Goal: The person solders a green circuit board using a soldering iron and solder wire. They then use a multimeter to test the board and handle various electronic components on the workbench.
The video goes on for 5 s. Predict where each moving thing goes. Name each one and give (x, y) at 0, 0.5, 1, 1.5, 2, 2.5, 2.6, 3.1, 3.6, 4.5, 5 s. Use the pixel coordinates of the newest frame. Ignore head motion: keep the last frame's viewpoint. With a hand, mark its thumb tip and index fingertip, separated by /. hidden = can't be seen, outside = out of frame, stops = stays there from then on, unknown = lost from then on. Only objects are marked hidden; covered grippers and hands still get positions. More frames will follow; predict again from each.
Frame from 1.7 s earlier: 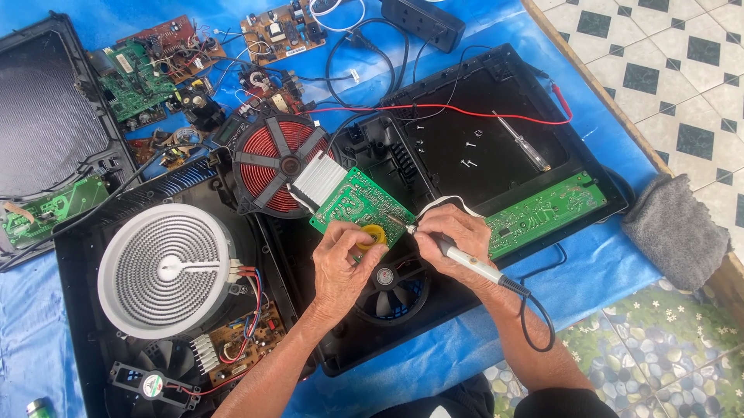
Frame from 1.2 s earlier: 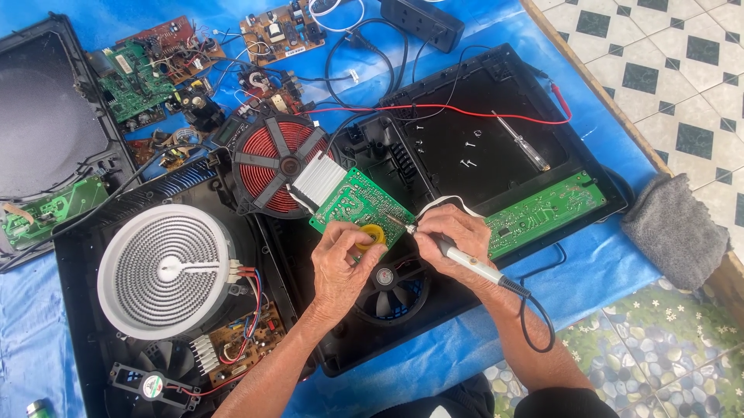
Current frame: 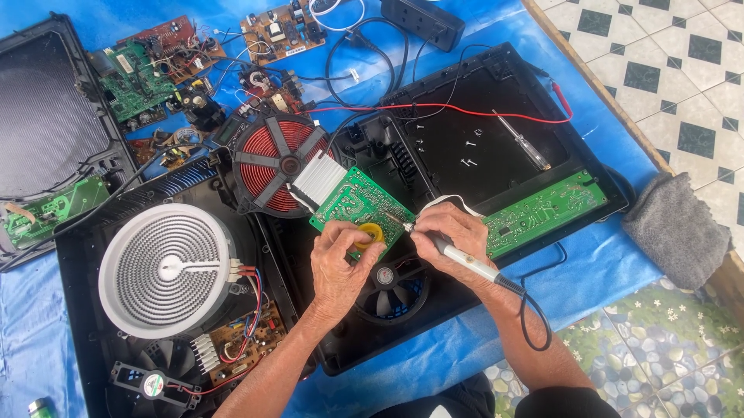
white and grey soldering iron: (460, 258) (460, 257) (460, 258) (459, 258) (460, 259) (463, 258) (461, 257) (458, 258) (451, 237) (468, 219) (472, 220)
left hand: (385, 244)/(369, 244) (386, 247)/(369, 247) (385, 247)/(368, 247) (385, 248)/(369, 248) (386, 249)/(369, 248) (388, 249)/(371, 249) (388, 248)/(371, 248) (383, 247)/(361, 248) (379, 247)/(358, 249) (366, 257)/(356, 251) (367, 244)/(353, 243)
right hand: (411, 229)/(415, 230) (409, 229)/(414, 231) (409, 231)/(413, 233) (409, 231)/(413, 233) (411, 232)/(415, 236) (412, 231)/(418, 235) (411, 229)/(416, 234) (410, 232)/(414, 232) (408, 235)/(414, 219) (425, 218)/(435, 201) (427, 223)/(439, 203)

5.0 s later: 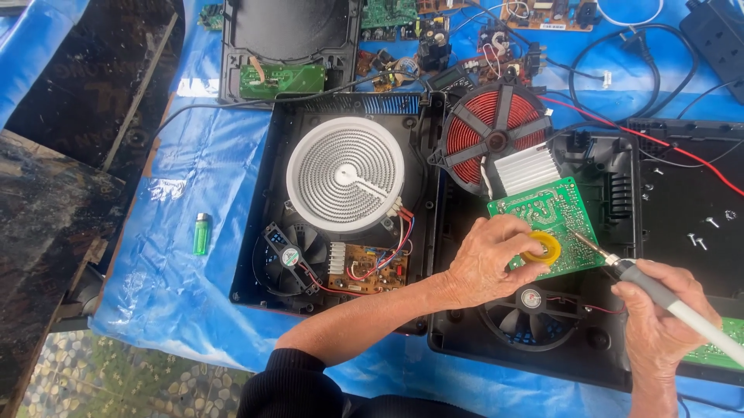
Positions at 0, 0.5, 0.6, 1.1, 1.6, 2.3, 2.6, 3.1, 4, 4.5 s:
white and grey soldering iron: (680, 309) (674, 302) (680, 305) (690, 309) (692, 312) (698, 316) (699, 313) (687, 312) stops
yellow solder wire spool: (542, 247) (546, 251) (544, 252) (547, 255) (541, 255) (558, 257) stops
left hand: (546, 262)/(535, 253) (550, 267)/(539, 256) (549, 268)/(537, 255) (553, 273)/(542, 260) (548, 273)/(538, 262) (563, 271)/(552, 262) (564, 273)/(552, 262) (558, 270)/(549, 257) stops
right hand: (614, 279)/(644, 266) (615, 274)/(644, 262) (616, 277)/(646, 266) (636, 282)/(650, 270) (635, 273)/(653, 267) stops

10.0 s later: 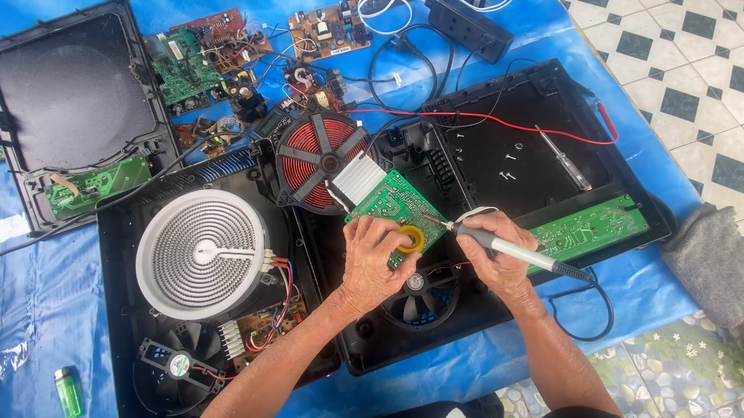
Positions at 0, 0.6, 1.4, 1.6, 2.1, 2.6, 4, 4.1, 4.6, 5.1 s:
white and grey soldering iron: (503, 246) (504, 247) (506, 249) (506, 248) (560, 235) outside (654, 193) (647, 192) (641, 193) (622, 191)
yellow solder wire spool: (408, 239) (408, 241) (409, 242) (409, 243) (406, 237) (340, 347) (302, 361) (295, 360) (313, 357) (306, 360)
left hand: (416, 253)/(406, 249) (416, 253)/(406, 250) (417, 254)/(406, 251) (416, 255)/(405, 252) (410, 246)/(401, 244) (352, 361)/(340, 353) (314, 376)/(298, 363) (308, 375)/(291, 361) (322, 371)/(311, 361) (301, 379)/(304, 370)
right hand: (457, 229)/(465, 220) (457, 231)/(465, 224) (458, 231)/(464, 224) (457, 231)/(465, 224) (503, 222)/(513, 216) (728, 116)/(726, 115) (728, 228)/(719, 215) (713, 228)/(704, 219) (690, 248)/(674, 236) (617, 265)/(629, 249)

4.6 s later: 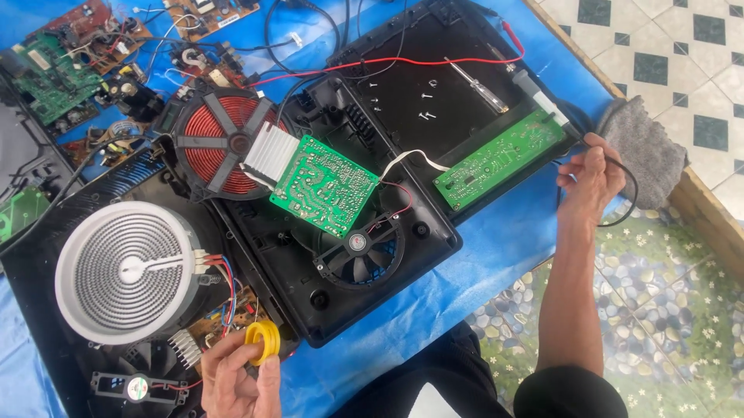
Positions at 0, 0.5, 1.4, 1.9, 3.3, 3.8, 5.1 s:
white and grey soldering iron: (544, 102) (526, 104) (526, 104) (526, 104) (526, 104) (522, 94) (534, 98)
yellow solder wire spool: (263, 343) (242, 348) (304, 336) (69, 413) (20, 389) stops
left hand: (273, 353)/(261, 346) (243, 367)/(246, 358) (314, 347)/(310, 342) (96, 396)/(81, 417) (201, 353)/(174, 341) (358, 323)/(344, 308) (361, 326)/(347, 310)
right hand: (598, 145)/(585, 137) (540, 178)/(549, 160) (329, 296)/(332, 294) (362, 227)/(373, 226) (542, 180)/(526, 181) (520, 109)/(519, 105) (513, 23)/(524, 28)

